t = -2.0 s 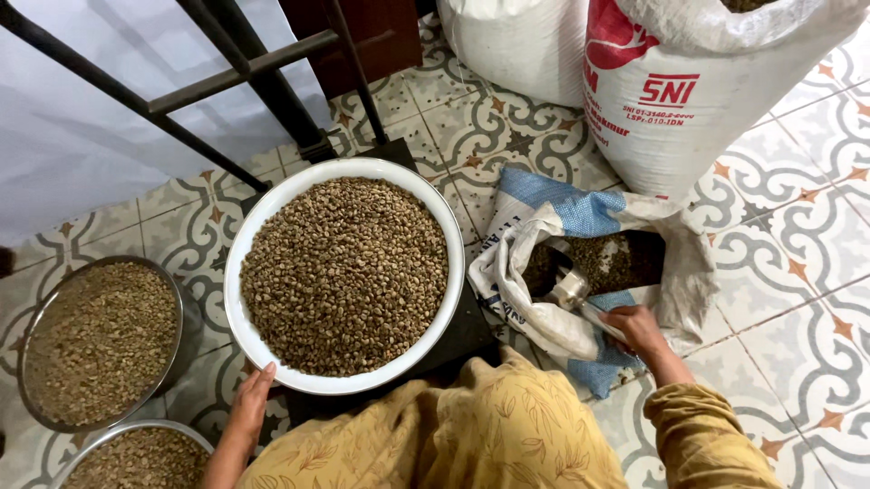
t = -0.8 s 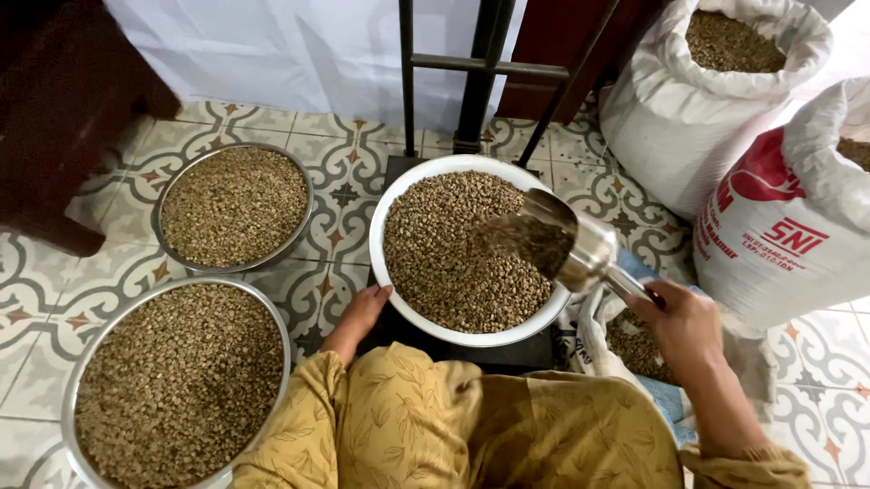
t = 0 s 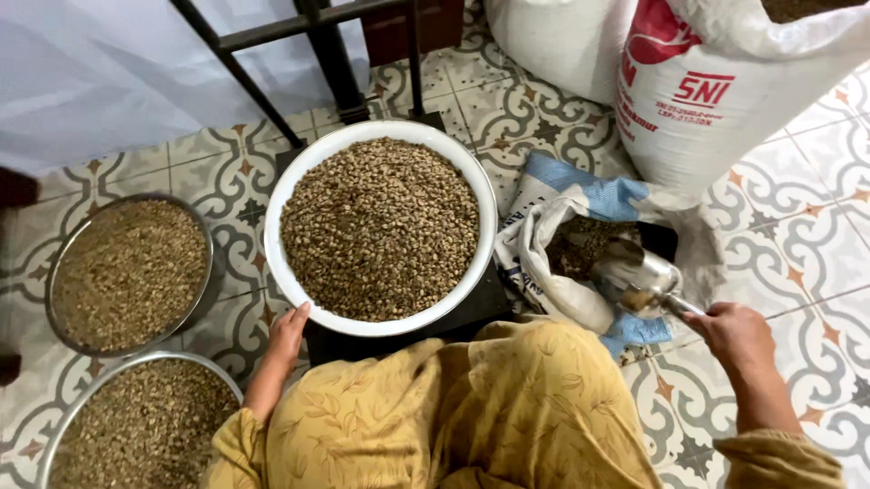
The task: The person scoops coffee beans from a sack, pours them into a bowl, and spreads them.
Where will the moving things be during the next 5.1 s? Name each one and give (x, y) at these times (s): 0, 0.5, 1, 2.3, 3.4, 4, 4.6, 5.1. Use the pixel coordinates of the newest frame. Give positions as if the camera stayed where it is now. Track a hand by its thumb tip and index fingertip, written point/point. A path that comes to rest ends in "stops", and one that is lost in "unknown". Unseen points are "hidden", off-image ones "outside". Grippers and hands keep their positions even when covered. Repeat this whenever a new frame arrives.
metal scoop: (642, 277) (583, 274) (612, 283) (541, 168) (609, 248) (661, 282) (485, 251) (609, 231)
right hand: (683, 309)/(695, 328) (613, 306)/(614, 301) (644, 315)/(640, 314) (605, 216)/(627, 202) (627, 277)/(621, 293) (715, 347)/(705, 342) (562, 272)/(574, 266) (669, 275)/(693, 268)

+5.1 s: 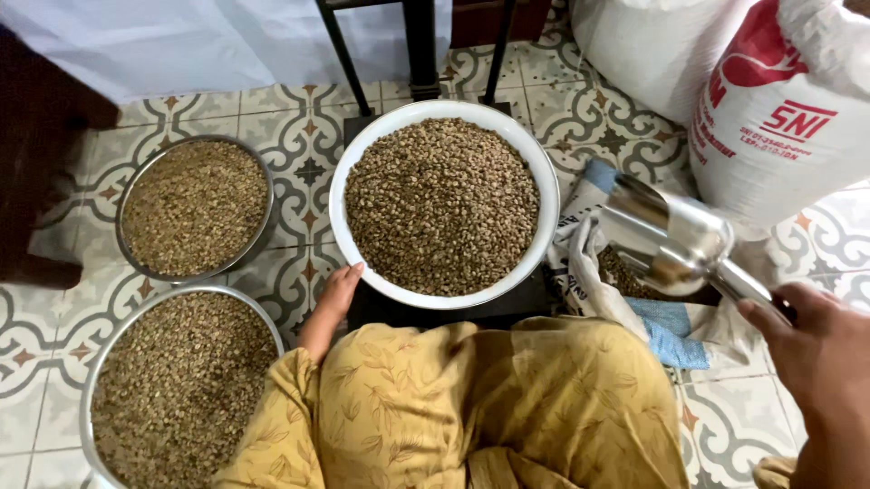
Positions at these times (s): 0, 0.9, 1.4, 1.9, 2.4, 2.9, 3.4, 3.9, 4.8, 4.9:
metal scoop: (676, 243) (618, 286) (650, 295) (702, 305) (584, 225) (535, 144) (440, 114) (637, 200) (623, 285) (604, 275)
left hand: (358, 264)/(362, 278) (343, 280)/(347, 284) (348, 277)/(354, 281) (362, 266)/(363, 283) (358, 267)/(362, 283) (358, 266)/(363, 282) (358, 264)/(363, 280) (359, 268)/(360, 286) (340, 279)/(347, 285) (341, 279)/(348, 285)
right hand: (733, 294)/(756, 292) (643, 326)/(638, 318) (675, 338)/(671, 350) (769, 382)/(754, 384) (659, 270)/(656, 255) (582, 159)/(604, 163) (492, 126)/(514, 113) (726, 244)/(748, 243) (653, 321)/(652, 327) (630, 308)/(628, 313)

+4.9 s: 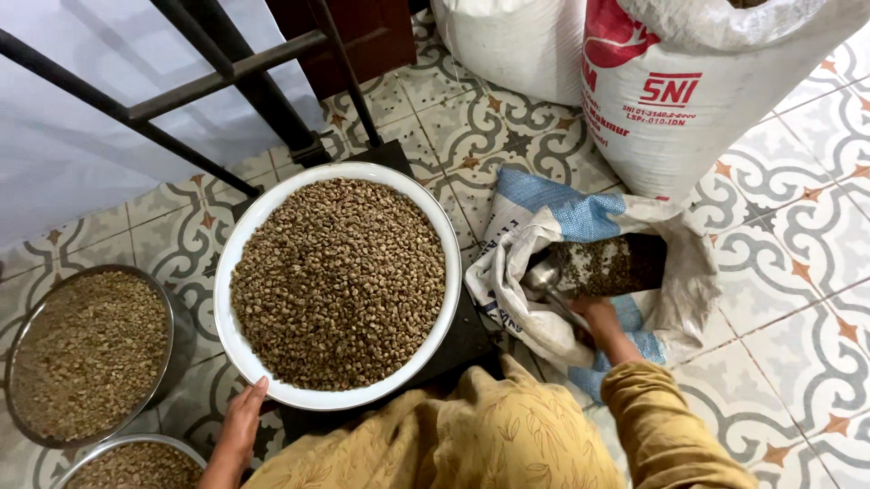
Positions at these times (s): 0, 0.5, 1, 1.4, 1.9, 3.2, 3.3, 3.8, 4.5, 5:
metal scoop: (542, 278) (585, 300) (591, 293) (384, 295) (299, 200) (560, 284) (543, 278) (609, 310) (435, 279) (257, 219)
left hand: (265, 378)/(278, 379) (275, 369)/(286, 380) (285, 353)/(294, 369) (280, 357)/(291, 370) (265, 363)/(284, 368) (273, 378)/(281, 376) (272, 379)/(280, 375) (281, 372)/(292, 371) (279, 368)/(294, 376) (268, 372)/(289, 383)
right hand: (575, 304)/(576, 309) (635, 348)/(627, 354) (689, 339)/(681, 323) (469, 298)/(471, 297) (363, 210)/(378, 194) (588, 312)/(589, 316) (572, 307)/(575, 306) (669, 367)/(660, 366) (522, 304)/(536, 305) (303, 220)/(333, 199)

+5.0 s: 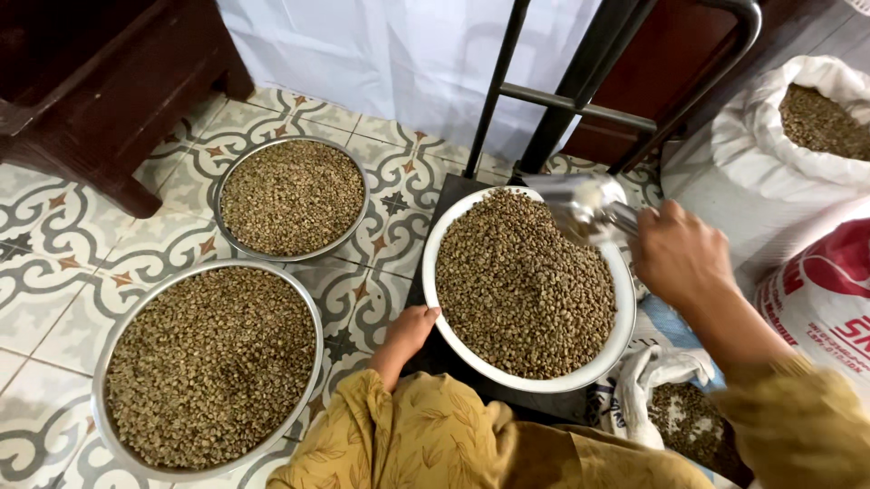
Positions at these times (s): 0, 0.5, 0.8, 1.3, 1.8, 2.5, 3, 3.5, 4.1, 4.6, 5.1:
metal scoop: (582, 208) (529, 203) (541, 206) (590, 228) (791, 482) (696, 429) (717, 441) (739, 468) (603, 303) (711, 337) outside
left hand: (437, 306)/(435, 325) (442, 304)/(433, 324) (442, 304)/(436, 321) (441, 306)/(437, 321) (423, 311)/(419, 322) (404, 317)/(404, 319) (419, 316)/(413, 325) (434, 307)/(422, 324) (441, 305)/(435, 319) (438, 305)/(431, 322) (413, 311)/(409, 320)
right hand: (628, 233)/(650, 234) (563, 218)/(568, 214) (580, 224)/(584, 219) (658, 268)/(663, 252) outside (697, 478)/(693, 480) (714, 481)/outside outside (661, 357)/(685, 366) (772, 423)/(783, 416) outside

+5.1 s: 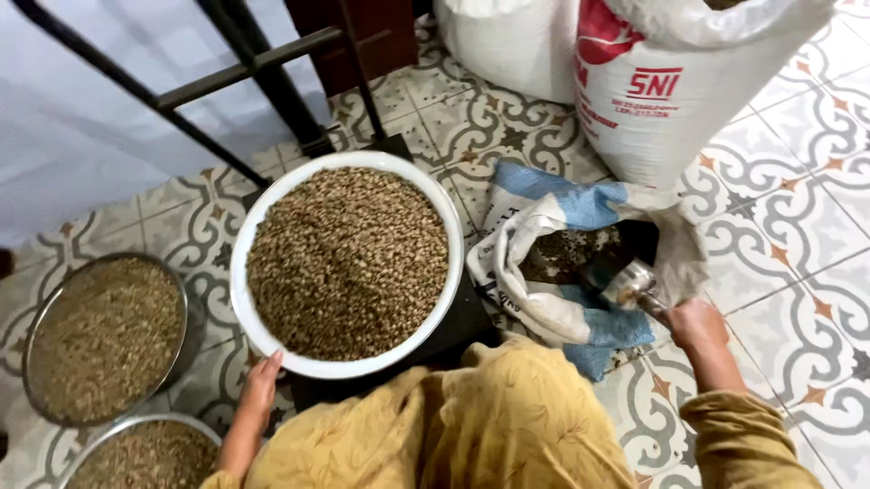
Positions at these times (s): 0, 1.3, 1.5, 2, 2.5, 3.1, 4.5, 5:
metal scoop: (625, 285) (622, 279) (597, 268) (389, 230) (635, 266) (649, 267) (652, 261) (610, 289)
left hand: (279, 353)/(288, 359) (290, 347)/(291, 361) (292, 344)/(298, 357) (282, 345)/(295, 364) (288, 355)/(295, 364) (268, 369)/(276, 372) (263, 374)/(274, 379) (262, 376)/(273, 379)
right hand: (645, 302)/(670, 333) (680, 344)/(673, 341) (670, 328)/(662, 330) (462, 263)/(480, 235) (687, 285)/(714, 303) (671, 256)/(680, 264) (689, 243)/(722, 246) (666, 289)/(668, 293)

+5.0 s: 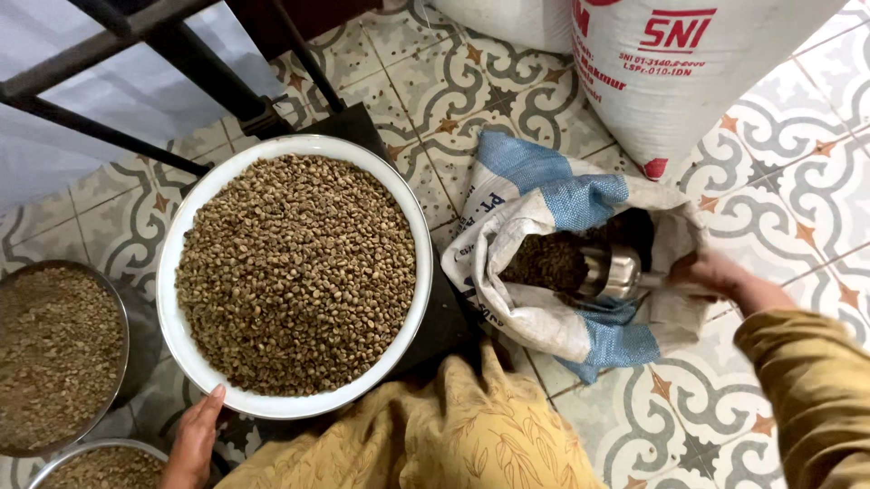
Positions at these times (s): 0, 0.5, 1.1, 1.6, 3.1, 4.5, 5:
metal scoop: (612, 273) (551, 253) (593, 286) (598, 275) (275, 323) (664, 314) (651, 274)
left hand: (222, 390)/(237, 389) (230, 383)/(232, 364) (249, 361)/(256, 376) (249, 363)/(258, 384) (238, 362)/(255, 358) (245, 372)/(248, 389) unknown
right hand: (677, 275)/(678, 278) (570, 283)/(578, 290) (653, 356)/(649, 357) (711, 347)/(703, 322) (336, 328)/(377, 296) (722, 367)/(731, 389) (657, 318)/(647, 329)

